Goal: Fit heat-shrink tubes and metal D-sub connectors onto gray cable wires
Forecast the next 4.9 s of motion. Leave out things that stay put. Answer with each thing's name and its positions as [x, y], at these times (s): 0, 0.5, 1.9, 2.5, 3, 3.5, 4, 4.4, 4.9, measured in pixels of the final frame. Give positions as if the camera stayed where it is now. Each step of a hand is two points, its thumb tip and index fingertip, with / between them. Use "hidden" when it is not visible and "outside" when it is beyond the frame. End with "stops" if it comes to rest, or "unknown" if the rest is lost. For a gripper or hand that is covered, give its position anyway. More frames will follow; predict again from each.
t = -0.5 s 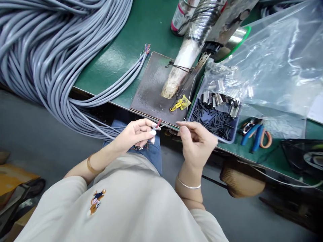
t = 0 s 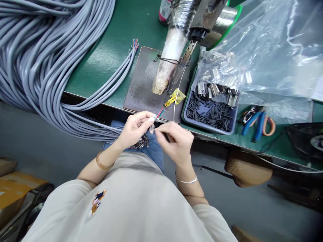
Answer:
gray cable with colored wire ends: [153, 120] [153, 123] [152, 123] [153, 125] [154, 127] [154, 130] [153, 132] [152, 129] [151, 129]
left hand: [159, 119]/[156, 122] [156, 126]/[154, 129] [157, 125]/[154, 126] [157, 125]/[155, 127] [159, 128]/[157, 131] [157, 133]/[156, 135] [162, 134]/[152, 136] [158, 130]/[156, 135] [156, 130]/[151, 135]
right hand: [161, 127]/[157, 130] [159, 120]/[158, 122] [159, 120]/[159, 123] [160, 122]/[160, 124] [160, 124]/[161, 126] [160, 129]/[160, 130] [156, 128]/[160, 130] [160, 125]/[161, 130] [160, 128]/[160, 134]

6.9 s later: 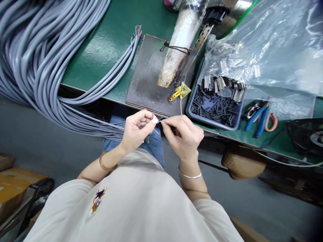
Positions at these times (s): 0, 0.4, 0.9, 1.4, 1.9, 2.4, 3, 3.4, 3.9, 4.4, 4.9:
gray cable with colored wire ends: [153, 122] [154, 125] [154, 125] [151, 122] [156, 130] [151, 122] [155, 127] [149, 137] [160, 120] stops
metal D-sub connector: hidden hidden hidden hidden hidden [240, 86] [237, 91] [261, 111] [185, 108] [175, 112] [178, 108]
thin silver solder wire: [181, 102] [179, 101] [181, 102] [184, 105] [214, 108] [228, 78] [217, 82] [207, 85] [193, 90] [189, 96] [188, 97]
left hand: [159, 120]/[155, 124] [159, 124]/[158, 127] [163, 125]/[158, 128] [160, 121]/[150, 124] [163, 131]/[162, 136] [159, 120]/[150, 122] [162, 127]/[158, 130] [154, 137]/[157, 139] [168, 121]/[164, 125] [167, 125]/[163, 128] [165, 123]/[161, 127]
right hand: [162, 123]/[161, 125] [164, 122]/[166, 128] [163, 122]/[162, 127] [191, 117]/[192, 111] [204, 131]/[213, 121] [232, 87]/[232, 90] [235, 96]/[242, 99] [277, 114]/[290, 113] [189, 117]/[190, 116] [182, 118]/[185, 119] [177, 119]/[178, 119]

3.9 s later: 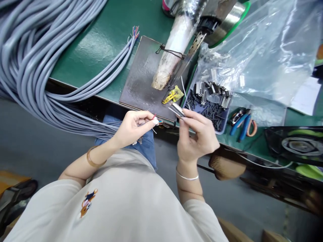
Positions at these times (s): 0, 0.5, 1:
metal D-sub connector: [177, 111] [168, 114] [170, 110]
thin silver solder wire: [185, 94] [181, 100] [181, 100]
right hand: [180, 120]/[182, 119] [174, 120]/[177, 122] [169, 121]/[170, 121]

